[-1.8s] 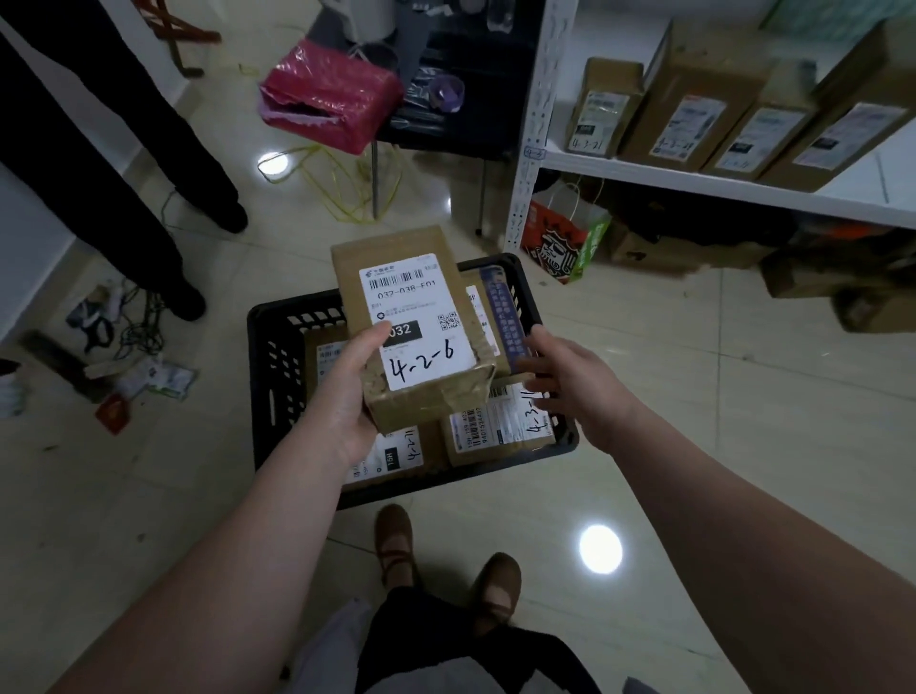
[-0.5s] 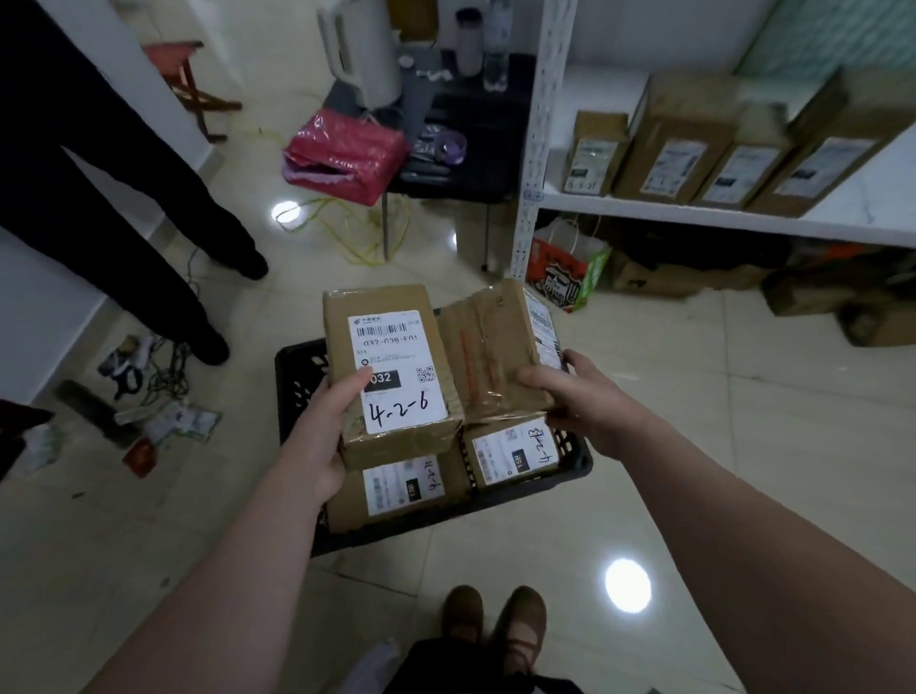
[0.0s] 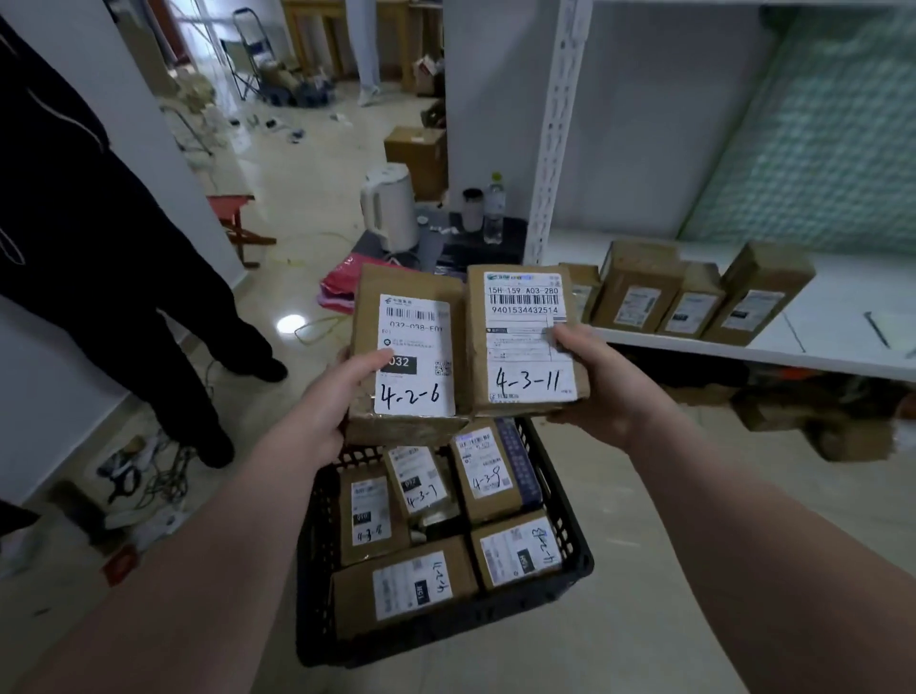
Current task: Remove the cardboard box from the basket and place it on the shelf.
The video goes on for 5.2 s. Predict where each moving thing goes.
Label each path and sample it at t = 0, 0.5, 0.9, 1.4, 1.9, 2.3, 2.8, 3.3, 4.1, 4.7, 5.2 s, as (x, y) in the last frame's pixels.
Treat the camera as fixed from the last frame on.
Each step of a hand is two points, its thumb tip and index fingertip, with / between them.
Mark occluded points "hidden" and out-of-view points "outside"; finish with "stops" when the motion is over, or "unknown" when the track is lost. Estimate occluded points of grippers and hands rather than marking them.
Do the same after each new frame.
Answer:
cardboard box marked 4-2-6: (409, 353) (407, 309) (488, 291) (739, 311) (895, 313) (851, 281) (811, 263) (780, 315) (765, 343) (765, 356) (768, 357)
small cardboard box marked 4-3-11: (524, 339) (572, 314) (656, 318) outside outside outside outside (895, 286) (816, 311) (820, 309) (810, 308)
left hand: (396, 350)/(394, 352) (385, 304)/(399, 303) (469, 285)/(486, 295) (727, 293)/(727, 307) (899, 296)/(874, 309) (853, 267)/(843, 280) (812, 270)/(809, 268) (803, 321)/(773, 328) (791, 349)/(757, 351) (772, 369)/(771, 360) (780, 369)/(775, 362)
right hand: (547, 331)/(539, 337) (577, 314)/(592, 319) (664, 318)/(663, 326) outside outside outside outside (865, 315)/(868, 302) (798, 349)/(797, 328) (789, 356)/(796, 342) (784, 350)/(789, 337)

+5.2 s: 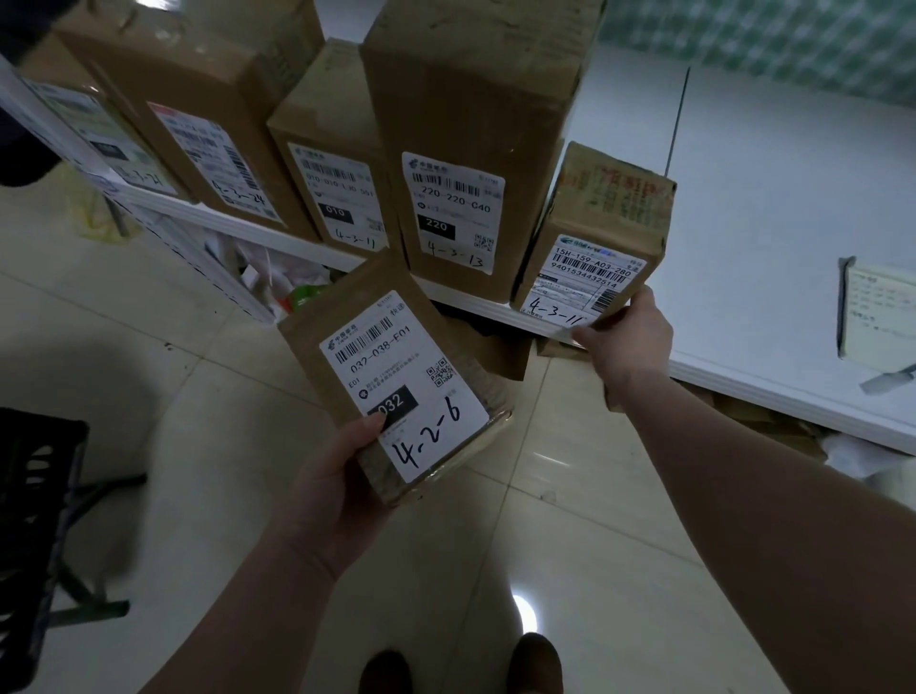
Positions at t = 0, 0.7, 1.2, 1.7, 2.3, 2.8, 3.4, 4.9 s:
cardboard box marked 4-2-6: (395, 376) (294, 314) hidden hidden hidden hidden hidden hidden
left hand: (399, 420)/(421, 389) (219, 469)/(329, 338) unknown
right hand: (576, 328)/(609, 298) (566, 293)/(563, 327) unknown

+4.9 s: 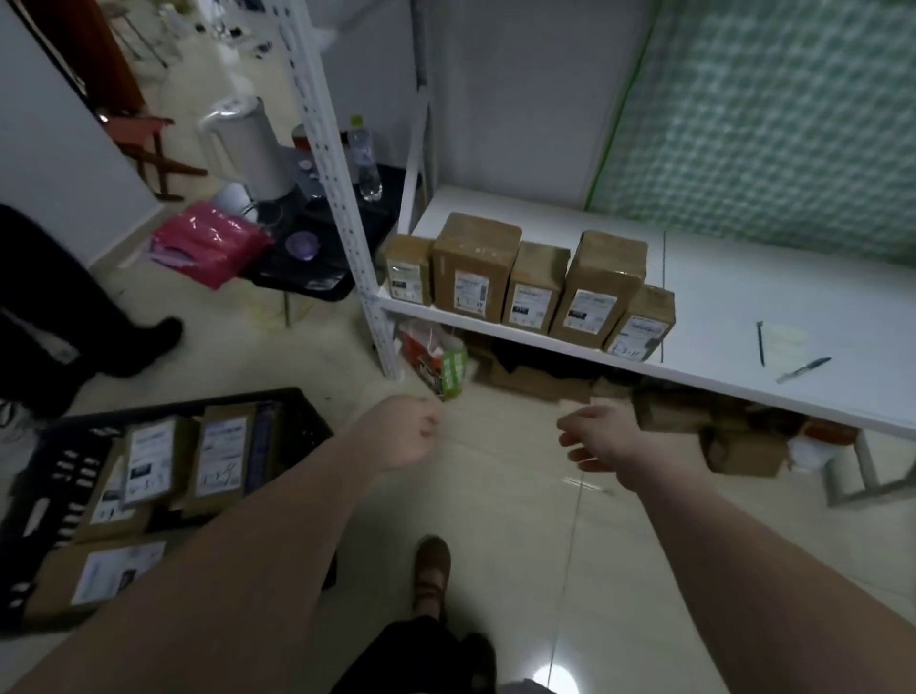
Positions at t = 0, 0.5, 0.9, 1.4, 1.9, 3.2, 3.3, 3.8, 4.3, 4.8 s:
small cardboard box marked 4-3-7: (155, 459) (155, 459) (155, 459) (155, 459) (150, 460) (244, 457) (254, 466) (285, 486) (293, 485) (241, 473)
cardboard box marked 4-2-13: hidden (208, 552) (208, 552) (208, 552) (208, 552) (208, 552) (208, 552) (219, 546) (218, 538) (112, 538)
left hand: (433, 429)/(439, 417) (268, 516)/(282, 493) outside (29, 555)/(45, 541) (128, 488)/(134, 488) (170, 492)/(174, 506) (182, 520)/(176, 524) (212, 537)/(217, 529) (213, 540)/(201, 530) (121, 503)/(137, 516)
right hand: (559, 422)/(558, 427) (440, 488)/(443, 492) (232, 584)/(234, 590) (222, 514)/(216, 521) (243, 485)/(276, 478) (210, 450)/(249, 456) (223, 460)/(258, 467) (290, 479)/(274, 479) (298, 477)/(286, 478) (234, 476)/(233, 465)

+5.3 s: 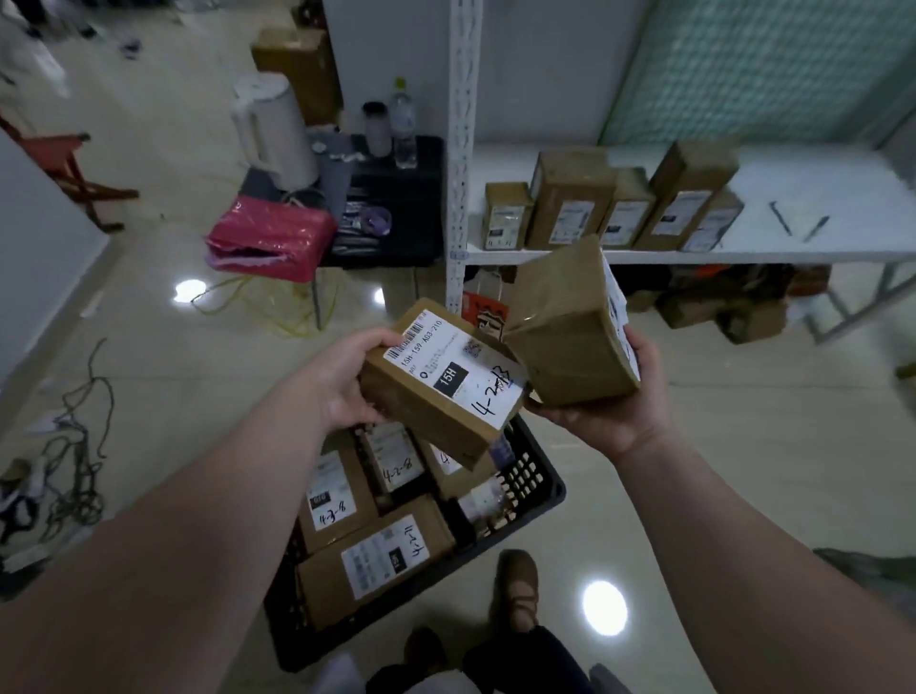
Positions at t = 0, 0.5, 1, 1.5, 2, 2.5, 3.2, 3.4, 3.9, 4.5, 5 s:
small cardboard box marked 4-3-7: (572, 323) (672, 320) (863, 284) outside outside (853, 231) (750, 218) (725, 225) (714, 228) (718, 225) (713, 218)
cardboard box marked 4-2-13: (445, 381) (558, 339) (772, 283) (854, 275) (811, 240) (784, 207) (761, 236) (750, 240) (746, 257) (736, 273) (731, 270)
left hand: (409, 342)/(409, 353) (547, 305)/(540, 316) (779, 267)/(753, 274) (857, 244)/(820, 256) (814, 226)/(796, 234) (784, 202)/(765, 202) (761, 237)/(735, 236) (750, 245)/(725, 237) (747, 264)/(722, 250) (740, 279)/(711, 269) (734, 276)/(707, 265)
right hand: (606, 325)/(550, 320) (737, 322)/(677, 312) outside/(914, 278) outside outside (884, 227)/(890, 220) (790, 223)/(788, 197) (769, 233)/(774, 193) (751, 248)/(754, 224) (747, 269)/(737, 256) (743, 260)/(732, 247)

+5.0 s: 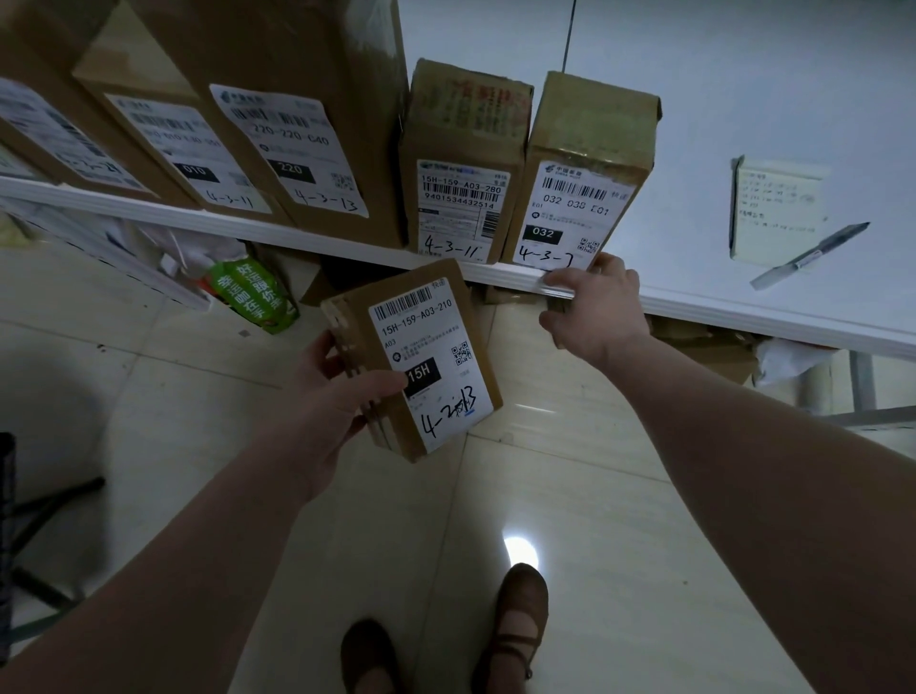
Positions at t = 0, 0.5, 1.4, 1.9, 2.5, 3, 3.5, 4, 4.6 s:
small cardboard box marked 4-3-7: (582, 175) (583, 195) stops
left hand: (401, 382)/(377, 327) (389, 367)/(377, 303) unknown
right hand: (547, 308)/(547, 267) (527, 293)/(531, 322) unknown

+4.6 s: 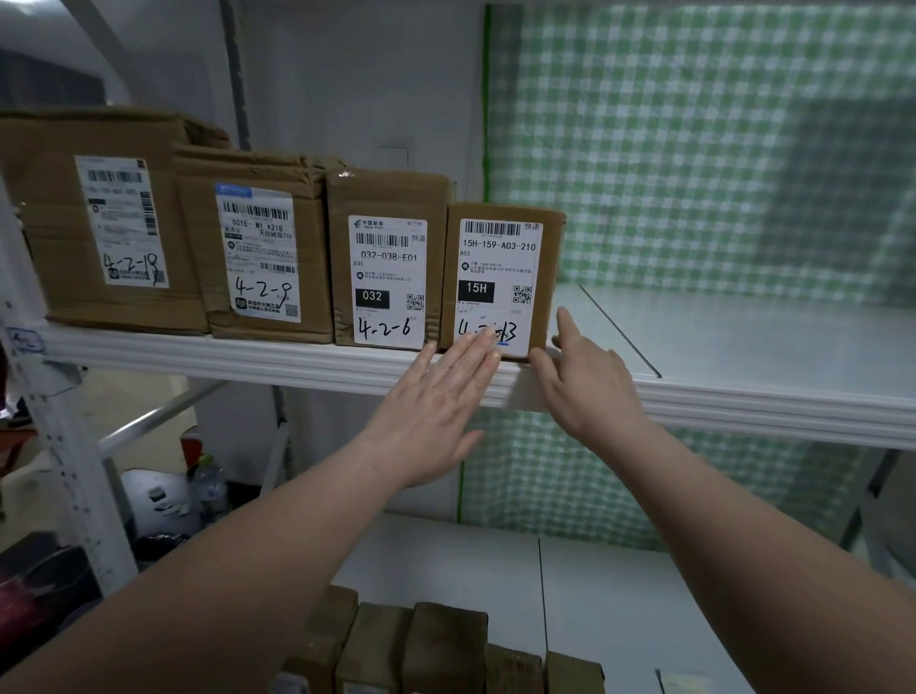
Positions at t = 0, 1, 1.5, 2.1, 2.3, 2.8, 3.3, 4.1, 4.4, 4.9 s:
right hand: (537, 342)/(553, 307) outside unknown

